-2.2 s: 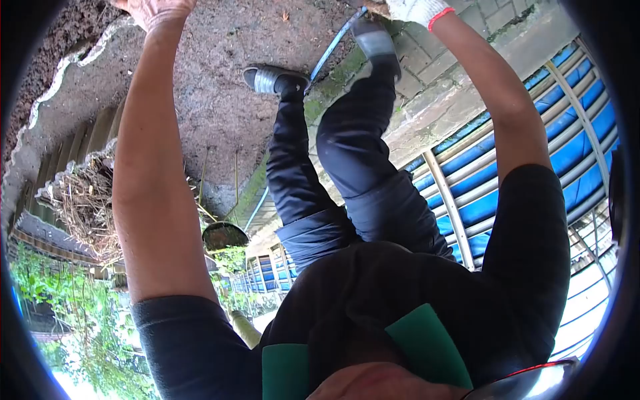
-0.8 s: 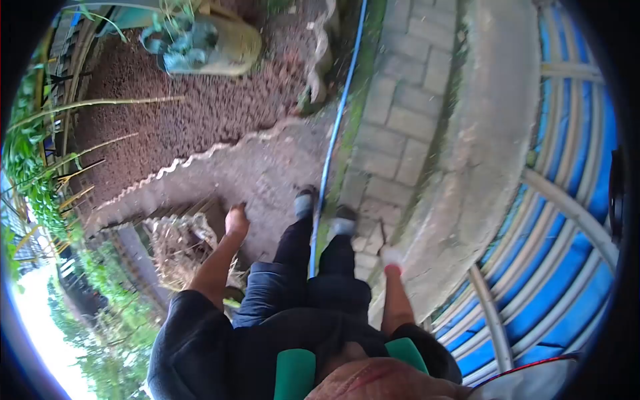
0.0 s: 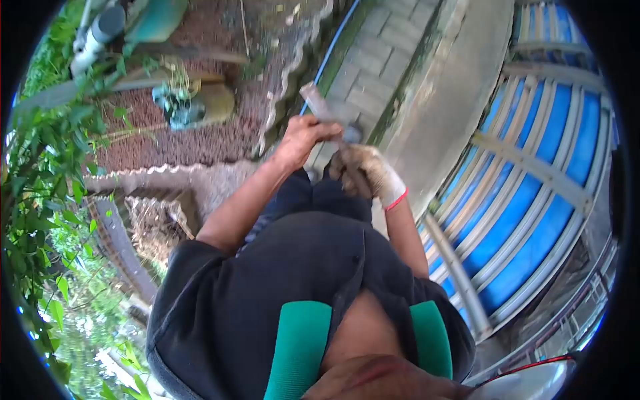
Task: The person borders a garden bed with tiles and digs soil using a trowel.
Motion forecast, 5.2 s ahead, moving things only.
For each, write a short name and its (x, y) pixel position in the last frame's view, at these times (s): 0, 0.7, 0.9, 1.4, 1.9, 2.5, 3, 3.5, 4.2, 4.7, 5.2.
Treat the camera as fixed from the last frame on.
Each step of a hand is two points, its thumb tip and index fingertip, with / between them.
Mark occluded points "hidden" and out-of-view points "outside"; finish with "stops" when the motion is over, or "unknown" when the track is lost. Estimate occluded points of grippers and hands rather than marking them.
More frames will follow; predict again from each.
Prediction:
rusty narrow trowel: (328, 122) outside outside hidden hidden outside outside outside outside outside outside
left hand: (334, 127)/(336, 125) outside outside unknown
right hand: (346, 153)/(338, 163) outside outside unknown

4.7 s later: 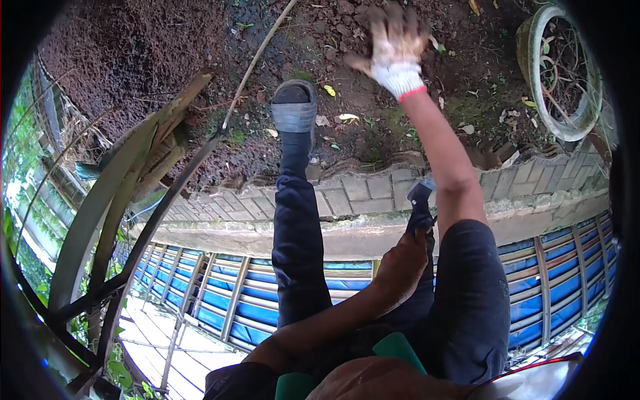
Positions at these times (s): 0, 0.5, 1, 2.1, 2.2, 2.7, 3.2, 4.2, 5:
rusty narrow trowel: (428, 226) (433, 212) (422, 218) hidden hidden hidden hidden hidden (401, 132)
handful of soil with a green leaf: hidden hidden hidden (375, 27) (356, 26) (437, 328) (281, 375) hidden hidden
left hand: (412, 254)/(414, 229) (408, 254)/(413, 222) (402, 253)/(406, 221) (345, 19)/(325, 9) (334, 21)/(332, 10) (399, 341)/(402, 308) (244, 378)/(256, 365) (290, 223)/(290, 216) (319, 172)/(306, 157)
right hand: (351, 47)/(370, 7) (408, 19)/(416, 2) outside (355, 18)/outside (350, 20)/outside (446, 346)/(448, 289) (262, 376)/(248, 359) (321, 210)/(333, 194) (341, 16)/outside

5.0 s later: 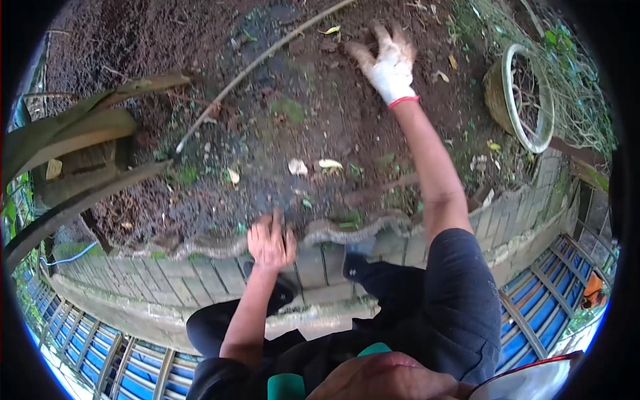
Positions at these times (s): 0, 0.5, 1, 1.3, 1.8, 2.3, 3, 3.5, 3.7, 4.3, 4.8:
thin brown twig: (195, 102) (195, 102) (195, 102) (195, 102) (195, 102) (195, 102) (195, 102) (195, 102) (195, 102) (235, 119) (193, 90)
left hand: (289, 230)/(276, 208) (291, 230)/(279, 211) (291, 231)/(277, 216) (291, 233)/(279, 222) (288, 216)/(274, 207) (347, 90)/(317, 71) (297, 63)/(295, 58) (235, 117)/(202, 118) (241, 107)/(213, 110) (293, 115)/(291, 116) (255, 74)/(245, 95)
right hand: (352, 48)/(377, 22) (342, 59)/(336, 38) (332, 51)/(324, 39) (319, 35)/(324, 11) (342, 110)/(336, 71) (350, 103)/(361, 50) (358, 100)/(360, 56) stops

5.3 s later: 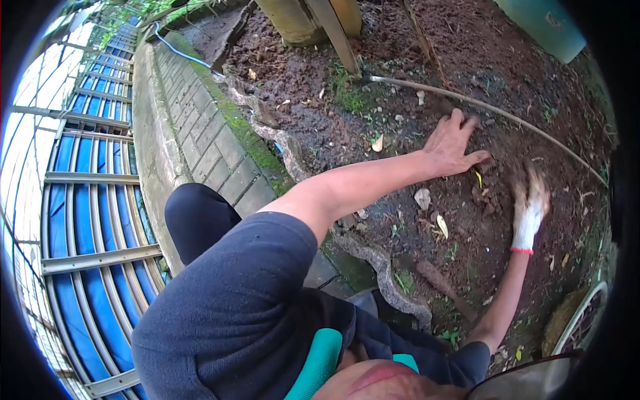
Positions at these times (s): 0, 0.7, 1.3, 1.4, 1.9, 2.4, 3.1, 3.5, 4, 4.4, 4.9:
handful of soil clods: (495, 188) (473, 181) (326, 65) (328, 75) (333, 74) (256, 65) hidden hidden hidden hidden hidden
left hand: (482, 155)/(469, 118) (426, 148)/(430, 143) (261, 43)/(265, 34) (271, 65)/(271, 55) (277, 68)/(279, 67) (228, 50)/(231, 50) (266, 61)/(274, 44) (286, 28)/(286, 20) (249, 33)/(248, 32) (249, 27)/(245, 26) (264, 75)/(262, 67)
right hand: (515, 183)/(531, 162) (451, 171)/(459, 140) (319, 44)/(299, 37) (317, 51)/(300, 44) (323, 52)/(300, 44) (258, 39)/(262, 39) (272, 57)/(280, 57) (254, 64)/(263, 62) (254, 65)/(263, 64) (254, 62)/(263, 60) (255, 69)/(261, 66)

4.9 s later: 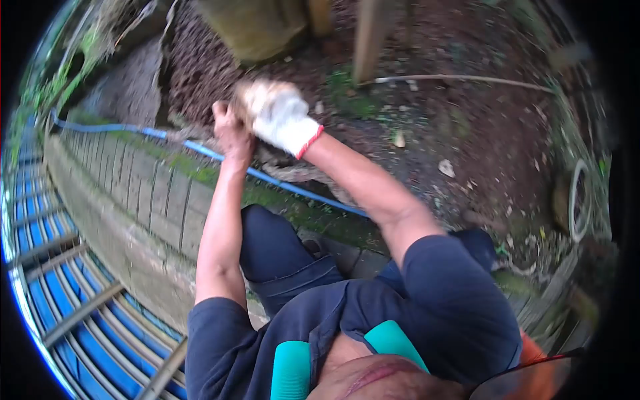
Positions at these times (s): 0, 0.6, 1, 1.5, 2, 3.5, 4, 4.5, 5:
left hand: (249, 109)/(241, 101) (335, 135)/(318, 125) (343, 138)/(320, 127) (339, 139)/(322, 132) (291, 144)/(272, 129) (218, 131)/(209, 127) (222, 132)/(207, 127) (217, 134)/(203, 134) (233, 117)/(217, 114)
right hand: (250, 106)/(256, 99) (472, 117)/(479, 102) (419, 115)/(429, 90) (410, 115)/(410, 104) (254, 102)/(248, 82) (276, 77)/(289, 63) (400, 89)/(403, 85) (349, 43)/(357, 42) (377, 72)/(368, 65)

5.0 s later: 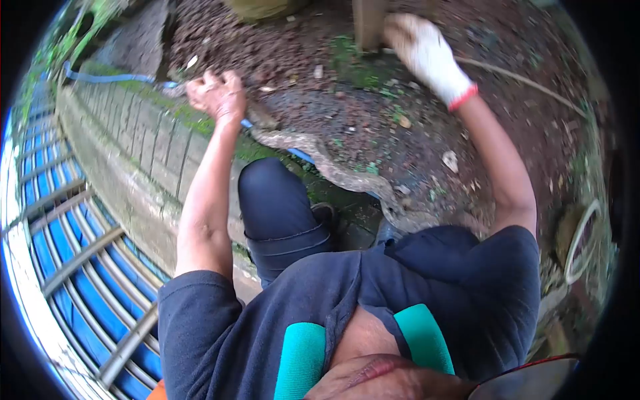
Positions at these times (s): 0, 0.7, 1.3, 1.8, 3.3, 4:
rusty narrow trowel: (473, 226) (473, 226) (546, 222) (475, 197) (439, 83) (454, 81)
thin brown twig: outside outside outside outside outside (477, 37)
left hand: (228, 75)/(213, 72) (278, 56)/(263, 54) (505, 208)/(520, 175) (451, 181)/(452, 177) outside outside
right hand: (385, 41)/(377, 33) (496, 249)/(500, 241) (558, 236)/(582, 220) (475, 223)/(484, 194) (462, 135)/(465, 103) (477, 120)/(479, 90)

